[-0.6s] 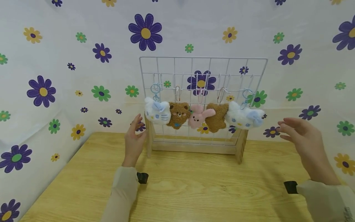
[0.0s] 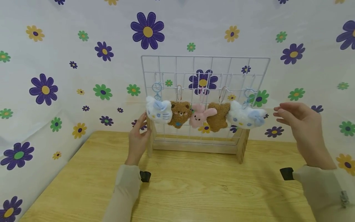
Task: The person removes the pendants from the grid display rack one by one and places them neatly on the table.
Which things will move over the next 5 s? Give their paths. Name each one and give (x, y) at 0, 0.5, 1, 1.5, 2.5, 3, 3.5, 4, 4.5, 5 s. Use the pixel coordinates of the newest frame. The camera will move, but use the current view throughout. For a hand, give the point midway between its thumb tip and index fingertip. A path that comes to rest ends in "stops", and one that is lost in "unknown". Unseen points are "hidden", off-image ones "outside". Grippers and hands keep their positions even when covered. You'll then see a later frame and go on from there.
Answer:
white and blue cat plush pendant: (245, 117) (245, 117) (245, 117) (245, 116) (244, 119) (250, 120) (253, 122) (257, 128) (262, 135) (264, 140)
right hand: (275, 108) (265, 98) (256, 95) (252, 94) (255, 94) (259, 94) (262, 97) (265, 103) (271, 110) (273, 117)

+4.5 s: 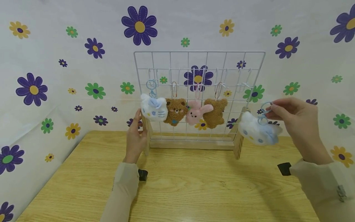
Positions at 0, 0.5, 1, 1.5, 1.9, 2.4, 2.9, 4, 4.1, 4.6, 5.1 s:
white and blue cat plush pendant: (258, 130) (261, 136) (263, 141) (263, 145) (266, 151) (266, 159) (267, 168) (262, 171) (261, 171) (258, 173) (256, 170)
right hand: (267, 106) (269, 113) (271, 120) (271, 126) (273, 131) (272, 137) (272, 147) (263, 147) (261, 147) (253, 151) (257, 144)

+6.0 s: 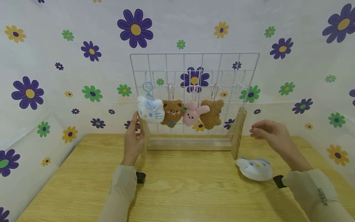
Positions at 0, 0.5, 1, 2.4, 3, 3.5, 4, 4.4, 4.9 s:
right hand: (251, 128) (246, 121) (238, 116) (224, 100) (222, 94) (221, 91) (219, 91) (217, 91) (215, 94)

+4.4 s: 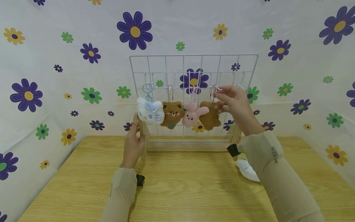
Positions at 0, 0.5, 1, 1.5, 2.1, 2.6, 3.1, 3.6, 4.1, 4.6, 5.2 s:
brown bear plush pendant: (210, 115) (211, 116) (214, 120) (214, 121) (219, 127) (221, 131) (223, 137) (225, 144) (226, 151) (226, 159) (229, 171)
right hand: (216, 92) (215, 95) (218, 95) (219, 96) (221, 98) (224, 105) (227, 112) (229, 120) (231, 128) (231, 137) (232, 149)

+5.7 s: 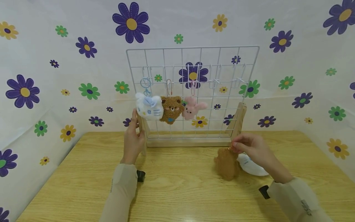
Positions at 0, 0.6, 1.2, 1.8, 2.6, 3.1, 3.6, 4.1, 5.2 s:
right hand: (232, 143) (231, 144) (236, 133) (234, 123) (224, 112) (218, 106) (213, 102) (208, 98) (202, 92)

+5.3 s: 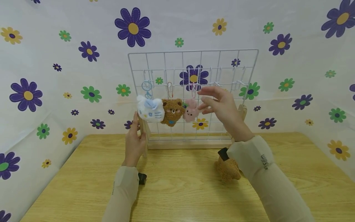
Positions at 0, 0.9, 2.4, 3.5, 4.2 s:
pink bunny plush pendant: (191, 111) (191, 111) (195, 130) (200, 142) (207, 150)
right hand: (202, 94) (198, 93) (199, 104) (205, 117) (210, 127)

